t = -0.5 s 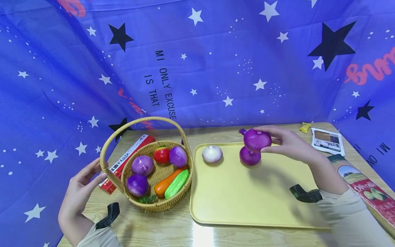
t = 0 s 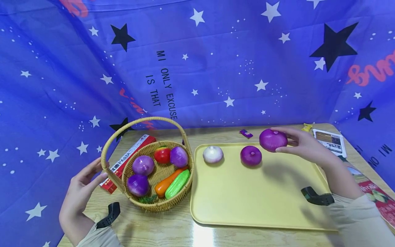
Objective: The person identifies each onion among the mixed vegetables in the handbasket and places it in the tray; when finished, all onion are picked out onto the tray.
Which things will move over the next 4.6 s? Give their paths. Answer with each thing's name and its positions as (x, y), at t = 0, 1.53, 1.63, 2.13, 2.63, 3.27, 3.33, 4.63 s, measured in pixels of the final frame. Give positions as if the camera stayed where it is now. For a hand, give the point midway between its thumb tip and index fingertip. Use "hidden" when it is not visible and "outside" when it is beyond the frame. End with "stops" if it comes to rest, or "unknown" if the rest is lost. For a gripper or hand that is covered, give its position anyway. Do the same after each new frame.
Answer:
magenta onion: (273, 140) (288, 151) (287, 152) (285, 156) (283, 155) stops
right hand: (276, 139) (293, 149) (292, 150) (291, 154) (291, 154) (296, 143) (295, 142) (239, 138)

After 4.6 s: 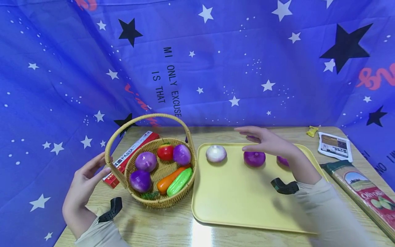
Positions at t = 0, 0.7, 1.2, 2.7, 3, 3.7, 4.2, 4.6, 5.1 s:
purple onion: (182, 154) (182, 154) (182, 154) (175, 158) (173, 155) (171, 151) (175, 155) (187, 153) (206, 160)
right hand: (244, 139) (214, 142) (190, 150) (180, 158) (177, 157) (172, 151) (177, 154) (189, 153) (210, 159)

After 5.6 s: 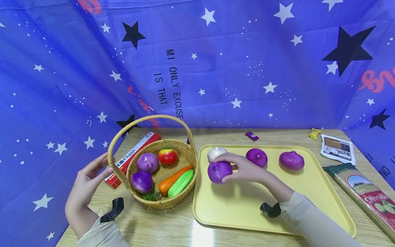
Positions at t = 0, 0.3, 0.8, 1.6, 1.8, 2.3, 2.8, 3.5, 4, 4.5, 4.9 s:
purple onion: (220, 172) (220, 174) (220, 178) (222, 185) (222, 184) (222, 176) stops
right hand: (223, 169) (224, 171) (225, 176) (227, 182) (227, 180) (216, 165) (172, 160) (146, 162) (151, 162) (155, 165) (155, 169)

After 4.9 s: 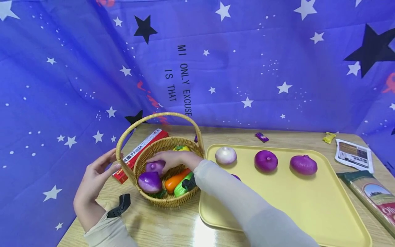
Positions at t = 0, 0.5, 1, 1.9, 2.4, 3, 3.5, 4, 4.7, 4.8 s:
pale lilac onion: (155, 167) (157, 169) (158, 167) (157, 153) (160, 150) (167, 148) (186, 147) (217, 144) (245, 150) (250, 152)
right hand: (162, 167) (164, 170) (163, 168) (162, 151) (165, 149) (171, 147) (191, 146) (221, 143) (249, 150) (254, 151)

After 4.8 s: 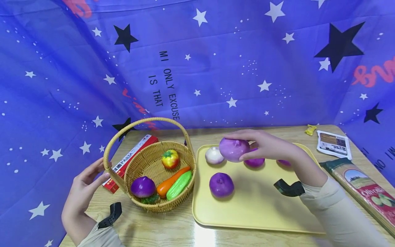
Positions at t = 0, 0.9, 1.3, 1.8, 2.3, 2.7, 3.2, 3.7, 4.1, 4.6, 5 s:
pale lilac onion: (234, 149) (258, 168) (262, 183) (263, 190) stops
right hand: (238, 148) (260, 167) (265, 180) (264, 186) (265, 188) (265, 187) (270, 171) (263, 160) (249, 156) (225, 153) (204, 151)

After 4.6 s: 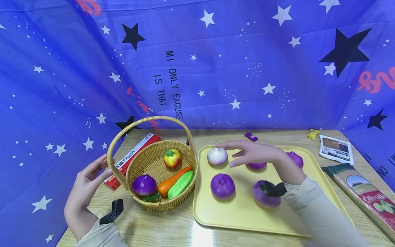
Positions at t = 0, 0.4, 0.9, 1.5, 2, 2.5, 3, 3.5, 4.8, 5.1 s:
dark violet onion: (144, 185) (144, 185) (144, 185) (144, 185) (144, 185) (144, 185) (144, 185) (144, 182) (158, 163) (169, 162)
right hand: (228, 154) (207, 152) (178, 150) (156, 157) (152, 164) (153, 176) (152, 181) (150, 178) (164, 159) (175, 158)

